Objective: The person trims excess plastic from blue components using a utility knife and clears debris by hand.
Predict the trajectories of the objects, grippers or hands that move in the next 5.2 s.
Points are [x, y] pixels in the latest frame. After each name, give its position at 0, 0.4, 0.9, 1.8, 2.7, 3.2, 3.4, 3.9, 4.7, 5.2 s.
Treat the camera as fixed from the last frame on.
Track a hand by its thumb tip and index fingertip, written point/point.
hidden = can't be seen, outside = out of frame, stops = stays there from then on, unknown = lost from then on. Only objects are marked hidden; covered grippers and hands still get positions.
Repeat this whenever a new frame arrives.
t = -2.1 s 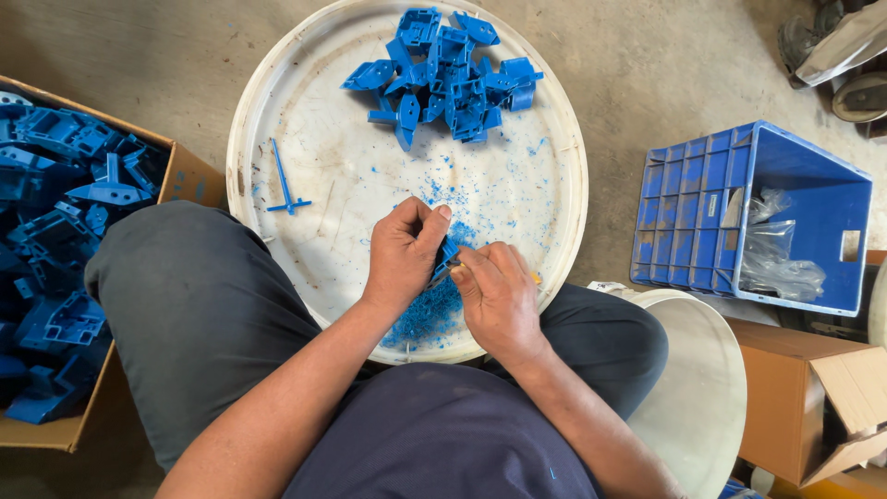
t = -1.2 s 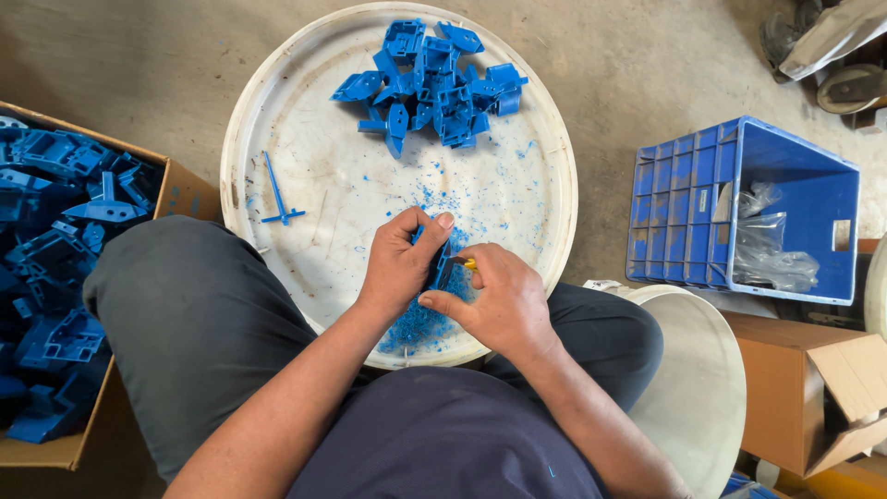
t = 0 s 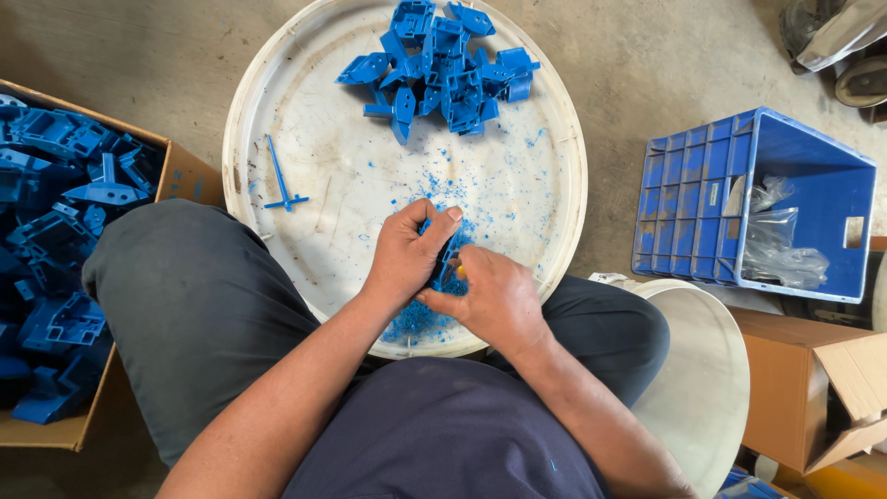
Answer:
blue molded plastic component: [445, 255] [443, 255] [442, 255] [438, 250] [438, 250] [442, 238] stops
yellow utility knife: [462, 263] [464, 262] [458, 273] [456, 274] [462, 277] [468, 265] [467, 266] hidden hidden [484, 269]
left hand: [458, 213]/[436, 240] [457, 213]/[436, 240] [452, 209]/[435, 238] [444, 200]/[431, 232] [443, 199]/[431, 230] [416, 191]/[420, 219] [419, 191]/[422, 220] [420, 187]/[424, 222] [440, 196]/[438, 226] [422, 189]/[425, 219]
right hand: [419, 300]/[462, 270] [420, 301]/[463, 266] [418, 295]/[458, 273] [419, 290]/[457, 276] [418, 291]/[461, 283] [428, 264]/[466, 278] [430, 263]/[467, 279] [468, 246]/[473, 256] [460, 244]/[475, 247] [452, 276]/[466, 259]

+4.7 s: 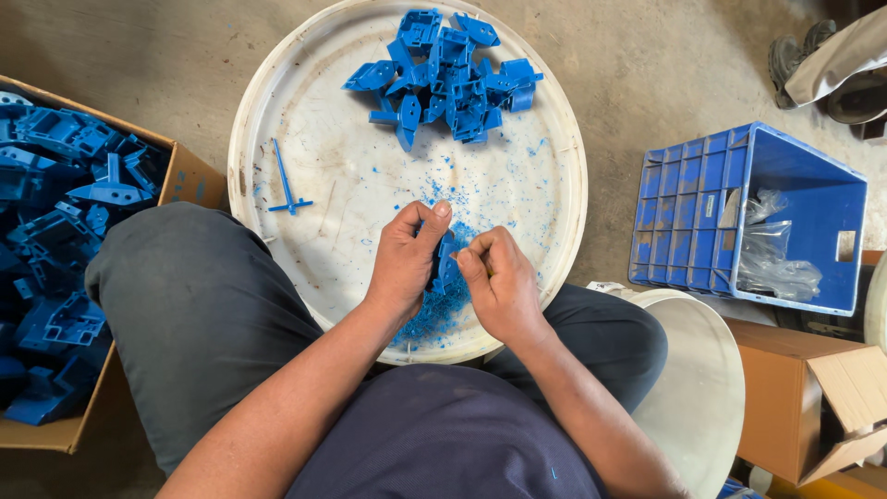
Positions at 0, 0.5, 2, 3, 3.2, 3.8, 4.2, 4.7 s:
yellow utility knife: hidden [484, 278] [464, 277] [487, 288] [481, 298] [469, 281] [468, 287] [482, 283]
left hand: [442, 206]/[440, 234] [425, 198]/[427, 228] [445, 206]/[431, 233] [451, 215]/[445, 220] [440, 209]/[443, 218] [431, 196]/[432, 239] [436, 199]/[427, 240] [430, 208]/[433, 217]
right hand: [461, 252]/[476, 256] [453, 284]/[467, 268] [427, 292]/[463, 278] [467, 271]/[470, 273] [471, 277]/[465, 279] [432, 292]/[472, 284] [432, 290]/[471, 294] [439, 287]/[465, 281]

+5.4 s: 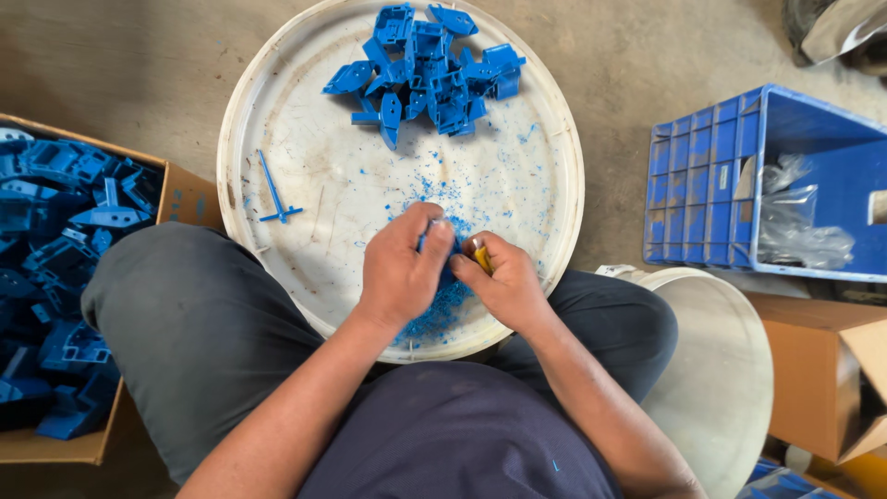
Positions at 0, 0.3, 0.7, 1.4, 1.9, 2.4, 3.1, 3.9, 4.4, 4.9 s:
blue molded plastic component: [443, 245] [442, 243] [430, 212] [438, 230] [440, 234] [439, 236] [438, 235] [439, 229] [437, 209] [429, 224]
yellow utility knife: [482, 259] [471, 274] [476, 272] [450, 260] [427, 273] [436, 274] [449, 267] [454, 260] [476, 281] [451, 253]
left hand: [439, 223]/[435, 220] [417, 211]/[421, 216] [422, 184]/[423, 196] [431, 207]/[427, 203] [433, 210]/[427, 207] [434, 213]/[427, 208] [433, 207]/[425, 210] [436, 202]/[438, 187] [429, 187]/[426, 187] [422, 201]/[420, 200]
right hand: [461, 259]/[462, 257] [451, 249]/[446, 251] [480, 249]/[456, 234] [450, 270]/[448, 268] [431, 279]/[428, 288] [439, 287]/[434, 284] [448, 273]/[446, 263] [457, 275]/[449, 250] [471, 260]/[461, 217] [456, 266]/[450, 247]

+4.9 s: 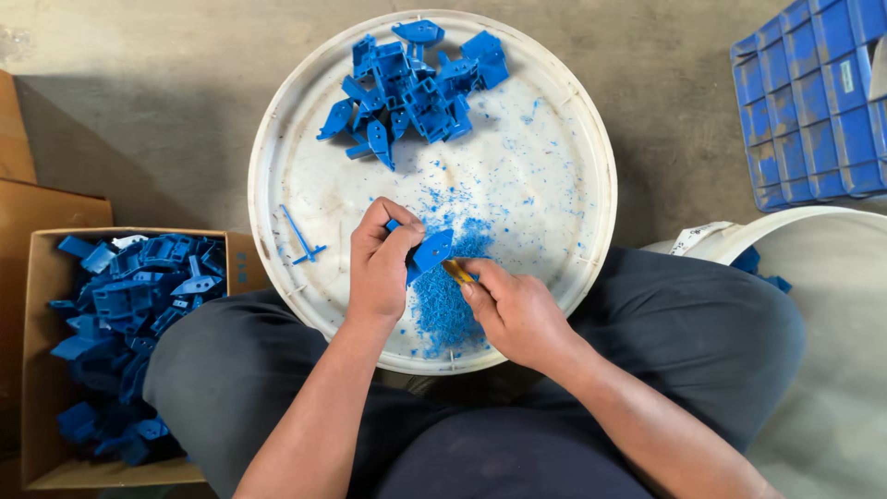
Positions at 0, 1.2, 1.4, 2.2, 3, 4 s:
blue molded plastic component: [428, 251] [432, 248] [430, 247] [438, 254] [432, 274] [429, 271]
yellow utility knife: [460, 274] [445, 280] [459, 275] [491, 280] [465, 291] [458, 278]
left hand: [415, 229]/[411, 230] [412, 226]/[409, 234] [411, 227]/[406, 234] [475, 276]/[449, 227] [454, 320]/[454, 262] [474, 299]/[450, 257]
right hand: [465, 288]/[461, 267] [452, 302]/[444, 271] [464, 291]/[461, 272] [481, 264]/[471, 278] [463, 301]/[467, 284] [475, 290]/[465, 266]

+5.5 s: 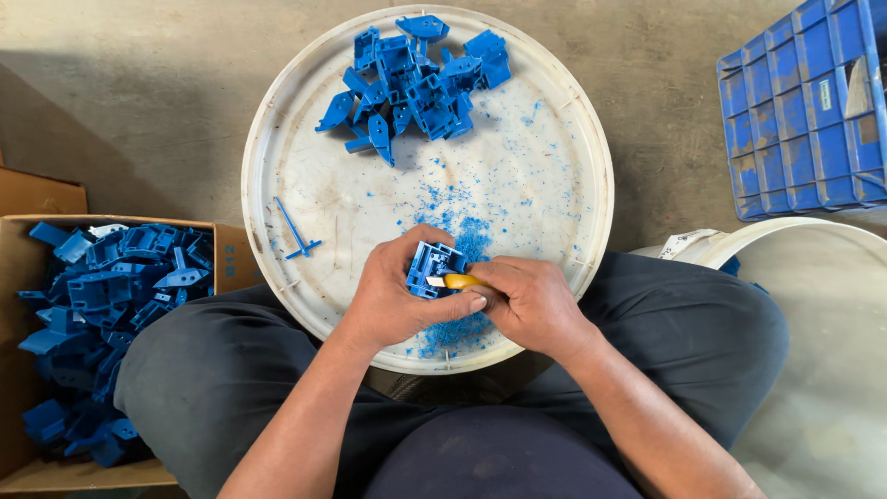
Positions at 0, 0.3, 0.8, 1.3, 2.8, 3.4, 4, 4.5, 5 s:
left hand: [481, 303]/[456, 259] [483, 299]/[455, 256] [485, 296]/[457, 253] [485, 301]/[458, 259] [479, 287]/[449, 241] [478, 299]/[454, 250] [474, 286]/[449, 246] [457, 285]/[450, 246] [459, 289]/[451, 248]
right hand: [475, 292]/[470, 273] [475, 290]/[469, 269] [479, 292]/[470, 271] [479, 292]/[470, 274] [474, 290]/[477, 271] [475, 288]/[475, 274] [477, 274]/[474, 265] stops

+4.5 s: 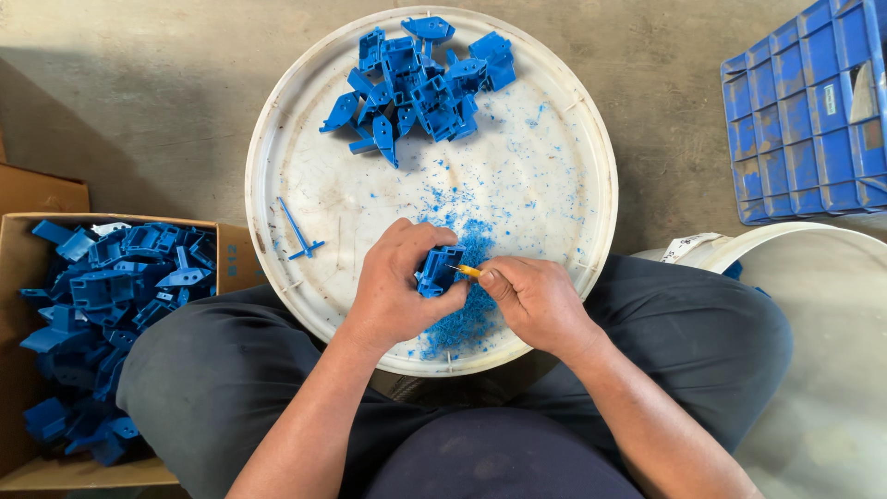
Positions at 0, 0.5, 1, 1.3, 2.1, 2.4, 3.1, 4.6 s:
yellow utility knife: [471, 272] [470, 272] [470, 254] [470, 259] [461, 269] [465, 259] [472, 259] [472, 254]
left hand: [460, 284]/[454, 244] [462, 287]/[454, 246] [484, 280]/[450, 242] [481, 279]/[450, 236] [482, 283]/[449, 236] [482, 275]/[448, 235] [460, 278]/[450, 242] [464, 278]/[448, 242]
right hand: [478, 275]/[480, 274] [473, 275]/[475, 270] [488, 266]/[475, 236] [484, 258]/[485, 281] [479, 280]/[475, 278] [475, 273]/[474, 282] [476, 269]/[475, 253] [474, 267]/[464, 245]

